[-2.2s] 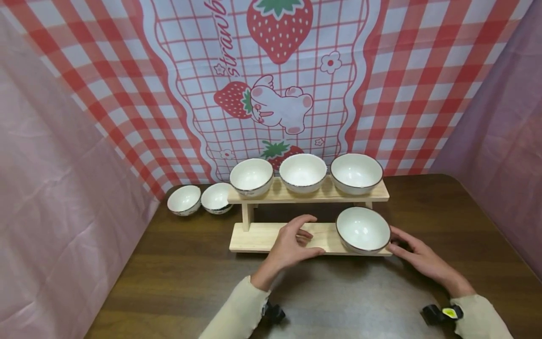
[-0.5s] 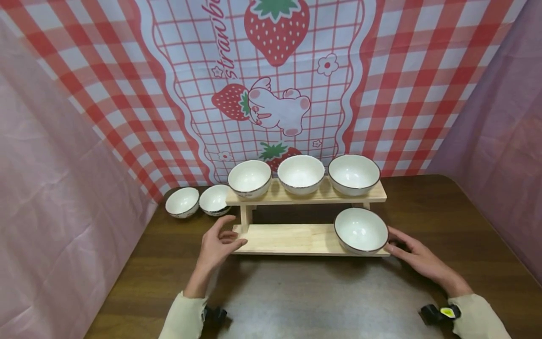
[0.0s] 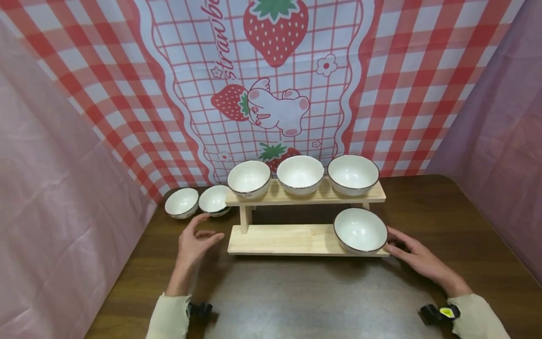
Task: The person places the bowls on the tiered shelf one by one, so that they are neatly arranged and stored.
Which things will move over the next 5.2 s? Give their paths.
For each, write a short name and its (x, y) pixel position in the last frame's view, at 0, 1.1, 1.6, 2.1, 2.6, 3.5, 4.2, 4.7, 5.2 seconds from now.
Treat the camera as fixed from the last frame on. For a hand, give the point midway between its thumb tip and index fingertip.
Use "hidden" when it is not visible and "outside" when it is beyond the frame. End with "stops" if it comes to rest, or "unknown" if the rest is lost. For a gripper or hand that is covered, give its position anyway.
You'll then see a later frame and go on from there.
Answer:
white ceramic bowl with brown rim: (181, 203) (181, 203) (181, 203) (182, 203) (182, 203) (182, 203) (181, 205) (179, 211) (177, 215)
left hand: (222, 224) (190, 221) (190, 217) (191, 216) (191, 216) (192, 214) (191, 216) (187, 222) (185, 228)

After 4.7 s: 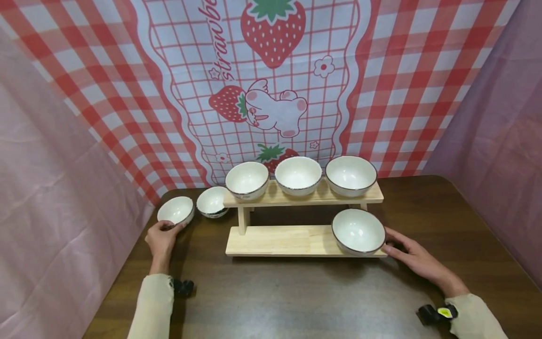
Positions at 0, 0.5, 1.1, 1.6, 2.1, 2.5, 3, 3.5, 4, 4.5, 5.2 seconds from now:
white ceramic bowl with brown rim: (176, 212) (174, 217) (175, 223) (179, 226) (185, 229) (188, 233) (196, 237) (206, 238) (215, 240) (231, 238) (253, 236)
left hand: (185, 224) (183, 230) (184, 238) (187, 242) (190, 247) (193, 252) (201, 257) (208, 260) (216, 262) (230, 260) (249, 256)

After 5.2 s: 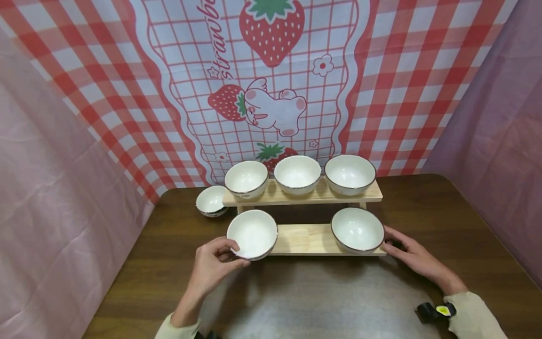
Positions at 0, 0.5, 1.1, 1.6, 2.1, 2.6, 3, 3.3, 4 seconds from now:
white ceramic bowl with brown rim: (252, 235) (267, 234) (282, 232) (294, 230) (300, 231) (305, 232) stops
left hand: (249, 255) (263, 253) (277, 251) (288, 249) (295, 249) (300, 249) (301, 249) (301, 247) (303, 241)

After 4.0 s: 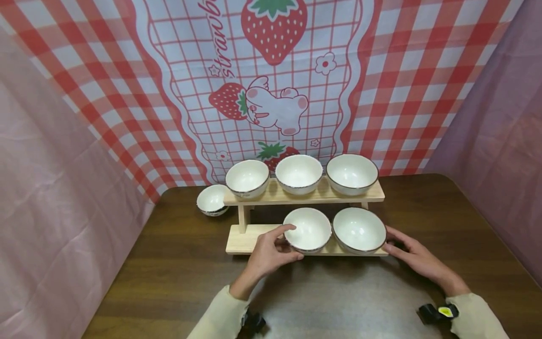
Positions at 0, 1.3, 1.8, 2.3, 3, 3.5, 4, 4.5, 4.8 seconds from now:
left hand: (305, 241) (277, 236) (259, 236) (242, 233) (226, 225) (223, 221) (219, 217) stops

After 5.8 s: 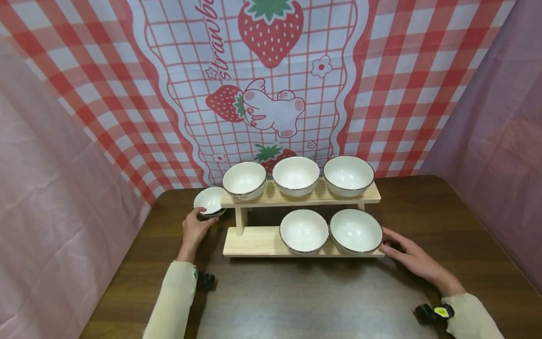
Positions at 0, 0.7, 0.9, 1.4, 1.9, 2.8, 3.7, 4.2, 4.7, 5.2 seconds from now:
white bowl with dark patterned outside: (210, 202) (211, 202) (210, 202) (209, 202) (206, 205) (200, 211) (197, 217) (194, 224) (197, 229) (195, 234)
left hand: (217, 214) (217, 213) (217, 215) (216, 215) (213, 217) (204, 225) (202, 234) (198, 240) (200, 246) (199, 252)

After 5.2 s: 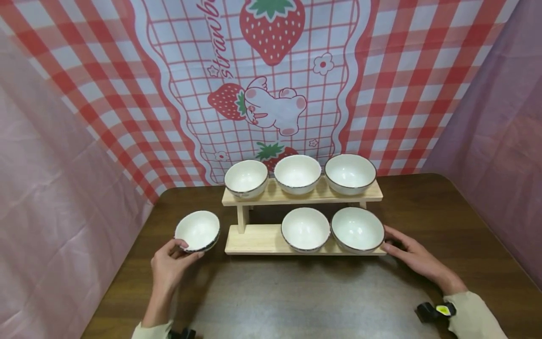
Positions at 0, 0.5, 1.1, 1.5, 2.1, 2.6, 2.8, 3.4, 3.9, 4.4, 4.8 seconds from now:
white bowl with dark patterned outside: (197, 232) (199, 236) (209, 238) (217, 237) (230, 236) (239, 235) (242, 234) (247, 233) (252, 230) stops
left hand: (201, 250) (202, 256) (211, 259) (218, 258) (231, 256) (240, 254) (242, 253) (247, 251) (251, 249) (252, 249) (253, 242)

